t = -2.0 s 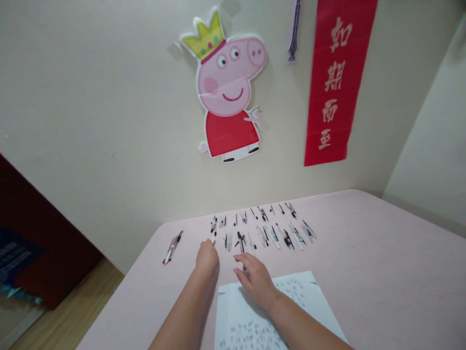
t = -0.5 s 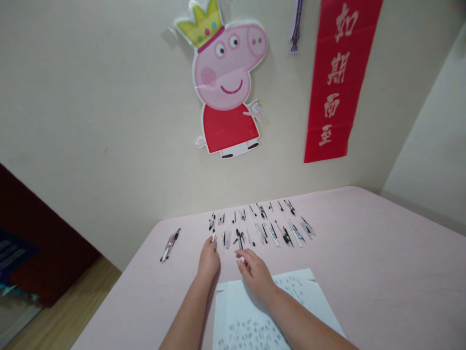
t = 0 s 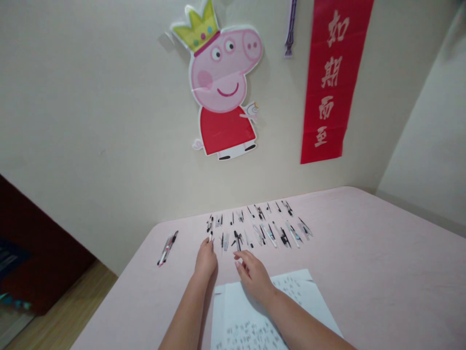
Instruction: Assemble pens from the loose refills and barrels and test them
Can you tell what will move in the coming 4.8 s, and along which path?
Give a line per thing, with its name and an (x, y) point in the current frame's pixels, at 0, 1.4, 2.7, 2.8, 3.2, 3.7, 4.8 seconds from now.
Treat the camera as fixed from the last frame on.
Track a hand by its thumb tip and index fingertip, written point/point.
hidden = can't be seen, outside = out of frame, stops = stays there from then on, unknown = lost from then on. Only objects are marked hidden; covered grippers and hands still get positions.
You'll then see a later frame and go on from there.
white and blue pen barrel with refill: (211, 239) (211, 242) (207, 249) stops
clear pen with black grip: (170, 245) (170, 245) (173, 240) (173, 240) (175, 240) (183, 239) (226, 271)
clear pen cap with black clip: hidden hidden hidden hidden hidden (186, 228) (234, 262)
left hand: (209, 253)/(214, 241) (209, 249)/(213, 240) (171, 252)/(172, 247) (171, 251)/(172, 246) (171, 249)/(173, 243) (186, 251)/(188, 247) (225, 281)/(229, 270)
right hand: (238, 263)/(232, 257) (238, 262)/(232, 256) (237, 271)/(235, 278) (237, 271)/(235, 278) (237, 270)/(234, 277) (237, 270)/(234, 277) (239, 254)/(240, 258)

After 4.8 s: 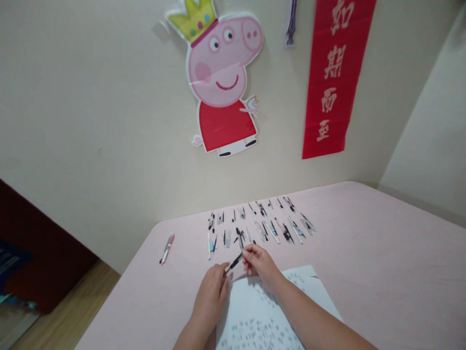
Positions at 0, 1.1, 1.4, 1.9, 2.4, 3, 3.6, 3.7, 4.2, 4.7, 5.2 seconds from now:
clear pen with black grip: (229, 268) (227, 275) (227, 275) (224, 275) (221, 279) (224, 280) (227, 282) (227, 281) (226, 277) (223, 275) (220, 272)
clear pen cap with black clip: (237, 260) hidden hidden (233, 266) (236, 267) (240, 275) stops
left hand: (228, 278)/(232, 267) (231, 275)/(236, 272) (231, 275)/(236, 271) (231, 275)/(230, 268) (225, 272)/(230, 273) (230, 279)/(230, 274) (229, 281)/(233, 284) (230, 279)/(234, 284) (227, 278)/(233, 279) (226, 275)/(230, 278) (222, 272)/(226, 274)
right hand: (242, 251)/(243, 255) (233, 271)/(234, 269) (234, 271)/(234, 269) (237, 262)/(238, 262) (243, 268)/(239, 268) (239, 265)/(236, 265) (236, 277)/(234, 281) (236, 276)/(234, 279) (236, 273)/(234, 273) (240, 269)/(236, 267) (243, 259)/(242, 257)

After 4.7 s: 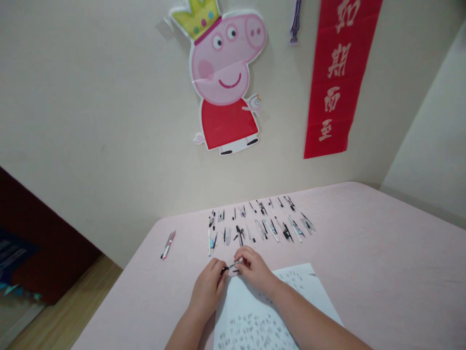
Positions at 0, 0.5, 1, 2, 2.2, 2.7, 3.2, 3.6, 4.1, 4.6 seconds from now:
clear pen with black grip: (222, 271) (219, 268) (224, 270) (212, 265) (217, 266) (227, 283) (227, 284) (223, 282) (224, 280) (228, 277)
thin black ink refill: hidden (226, 263) (233, 261) (247, 248) (238, 260) (229, 280) (230, 293) (226, 293) (228, 293) (233, 289)
left hand: (225, 271)/(229, 274) (222, 268)/(225, 270) (230, 271)/(232, 270) (218, 266)/(219, 262) (223, 264)/(224, 264) (231, 265)/(234, 270) (229, 267)/(233, 268) (228, 268)/(227, 269) (229, 269)/(229, 266) (230, 265)/(232, 263)
right hand: (239, 266)/(235, 264) (242, 256)/(241, 254) (234, 263)/(235, 260) (253, 238)/(254, 242) (243, 247)/(245, 251) (233, 261)/(236, 265) (230, 271)/(231, 271) (241, 267)/(236, 265) (238, 265)/(234, 262) (234, 270)/(229, 269)

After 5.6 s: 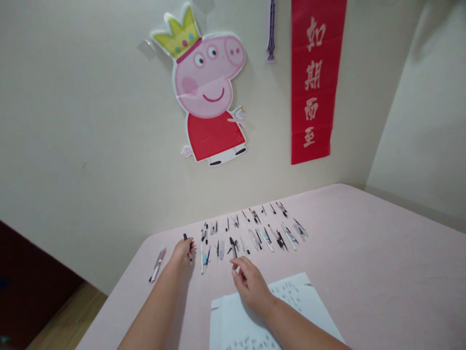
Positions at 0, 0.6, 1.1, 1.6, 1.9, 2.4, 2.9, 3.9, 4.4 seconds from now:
clear pen with black grip: hidden hidden (182, 236) (189, 239) (187, 239) hidden hidden (193, 238) (193, 238)
right hand: (235, 274)/(229, 265) (235, 272)/(229, 264) (236, 271)/(230, 263) (235, 271)/(230, 263) (235, 271)/(230, 263) (236, 270)/(230, 261) (235, 270)/(230, 263) (238, 284)/(232, 285) (237, 283)/(232, 285)

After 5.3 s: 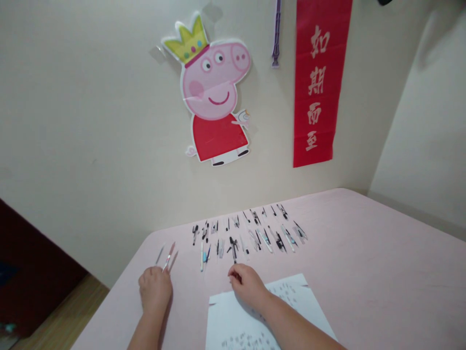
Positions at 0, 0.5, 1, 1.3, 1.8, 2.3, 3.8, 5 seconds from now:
pink and white pen: (166, 264) (228, 276) (222, 283) (221, 283) (222, 284) (220, 282) stops
translucent pink pen front section: (172, 249) (233, 264) (229, 272) stops
left hand: (166, 269)/(164, 273) (225, 284)/(223, 297) (225, 291)/(224, 286) (221, 289)/(224, 289) (223, 286)/(228, 298) (218, 287)/(221, 299) (218, 287)/(222, 293) (222, 289)/(222, 285)
right hand: (234, 280)/(228, 280) (235, 257)/(236, 262) (233, 262)/(231, 267) (230, 265)/(227, 268) (231, 265)/(226, 268) (231, 265)/(227, 266) stops

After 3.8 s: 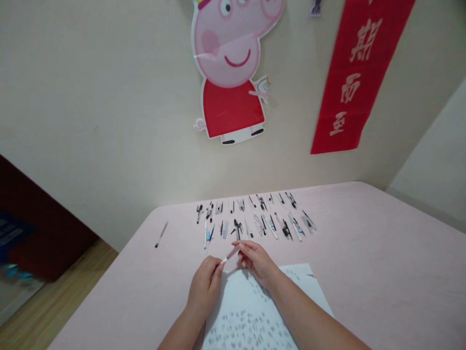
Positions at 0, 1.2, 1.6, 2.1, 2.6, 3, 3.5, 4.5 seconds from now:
pink and white pen: (224, 261) (223, 262) (224, 261) (222, 264) (219, 266) (217, 267) (208, 270) (191, 230)
translucent pink pen front section: (232, 253) (232, 253) (232, 253) (240, 243) (240, 246) (235, 250) (231, 264) (236, 258)
black refill with orange end: hidden hidden hidden (233, 252) (233, 255) (225, 263) (212, 280) hidden
right hand: (238, 245)/(232, 245) (238, 245)/(232, 245) (238, 245)/(233, 246) (248, 235)/(244, 236) (247, 236)/(243, 240) (243, 239)/(239, 242) (232, 251)/(232, 255) (230, 251)/(230, 249)

